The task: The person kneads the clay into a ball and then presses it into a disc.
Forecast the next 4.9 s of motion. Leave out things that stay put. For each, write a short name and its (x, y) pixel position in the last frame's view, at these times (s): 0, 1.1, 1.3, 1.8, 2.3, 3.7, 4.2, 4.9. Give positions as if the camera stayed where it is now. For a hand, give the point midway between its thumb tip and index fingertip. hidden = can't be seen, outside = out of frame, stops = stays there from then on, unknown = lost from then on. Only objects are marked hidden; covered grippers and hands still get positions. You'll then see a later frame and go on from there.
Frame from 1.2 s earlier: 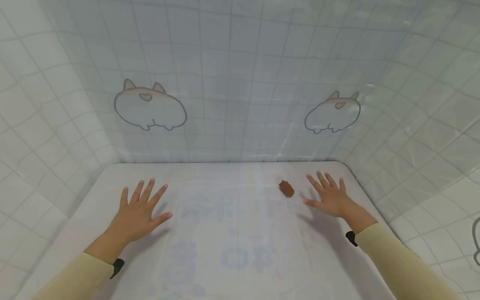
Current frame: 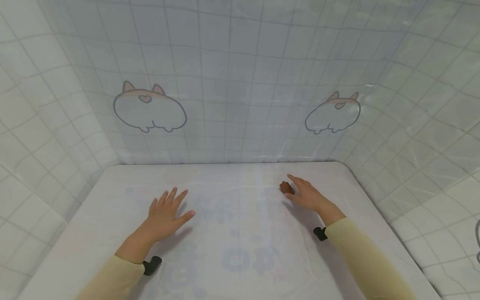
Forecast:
brown lump of clay: (287, 188) (284, 187) (282, 186) (271, 183) (257, 182) (232, 196) (239, 196) (233, 198)
left hand: (182, 203) (201, 198) (204, 198) (210, 192) (215, 180) (210, 178) (217, 182) (207, 175)
right hand: (281, 186) (276, 187) (274, 187) (263, 184) (250, 183) (222, 196) (239, 180) (233, 197)

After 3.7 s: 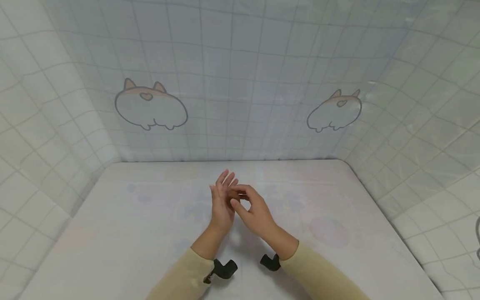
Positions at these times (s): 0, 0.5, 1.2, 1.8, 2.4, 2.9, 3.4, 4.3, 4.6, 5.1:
brown lump of clay: (234, 196) (241, 195) (235, 198) (251, 208) (246, 206) (245, 210) (247, 209) (239, 205) (237, 206) (247, 209)
left hand: (212, 177) (219, 181) (209, 174) (240, 189) (226, 193) (225, 181) (231, 185) (218, 177) (215, 174) (231, 186)
right hand: (224, 196) (241, 180) (234, 197) (262, 183) (246, 175) (253, 193) (257, 183) (239, 185) (241, 190) (249, 169)

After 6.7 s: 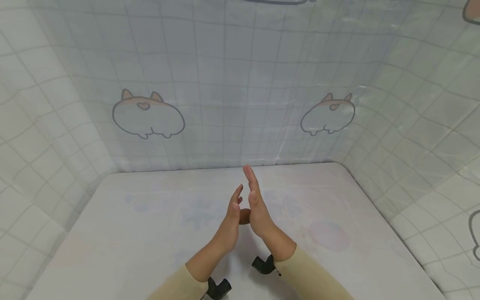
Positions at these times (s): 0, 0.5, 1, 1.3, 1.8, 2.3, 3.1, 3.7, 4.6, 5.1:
brown lump of clay: (245, 217) (235, 213) (233, 218) (237, 216) (240, 215) (233, 217) (242, 214) (241, 211) (239, 212) (243, 208)
right hand: (243, 179) (232, 187) (230, 196) (233, 186) (237, 180) (232, 188) (249, 175) (241, 180) (244, 182) (245, 168)

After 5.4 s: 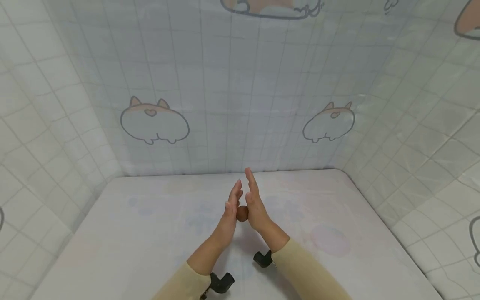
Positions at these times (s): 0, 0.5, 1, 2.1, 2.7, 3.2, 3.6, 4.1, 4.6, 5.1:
brown lump of clay: (242, 213) (236, 215) (245, 218) (235, 222) (246, 223) (243, 223) (239, 222) (245, 225) (249, 222) (244, 220)
left hand: (227, 190) (217, 179) (230, 191) (216, 183) unknown
right hand: (242, 181) (234, 199) (250, 188) (235, 202) (251, 187) (244, 189) (241, 200) (254, 194) (255, 180) (245, 186)

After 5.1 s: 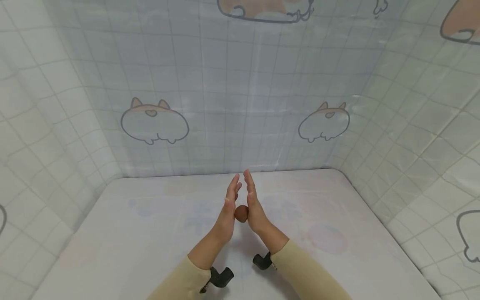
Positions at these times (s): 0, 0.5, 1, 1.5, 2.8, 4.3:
right hand: (242, 182) (234, 192) (247, 181) (246, 177) (241, 185) (235, 191)

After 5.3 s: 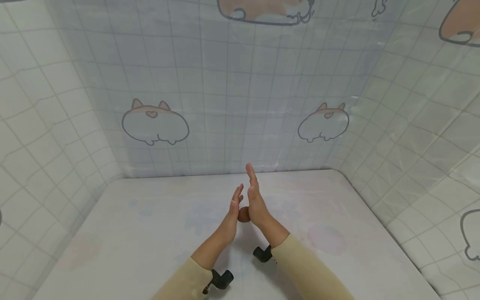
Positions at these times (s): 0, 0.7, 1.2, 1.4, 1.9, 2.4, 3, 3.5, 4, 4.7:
brown lump of clay: (244, 214) (239, 216) (238, 219) (238, 218) (242, 214) (244, 211) (237, 211) (234, 214) (238, 216) (244, 216)
left hand: (231, 191) (224, 187) (220, 183) (220, 184) (229, 190) (229, 191) (222, 185) (220, 177) (227, 185) (233, 192)
right hand: (244, 176) (235, 189) (235, 194) (238, 193) (239, 180) (238, 172) (232, 183) (230, 194) (236, 189) (241, 179)

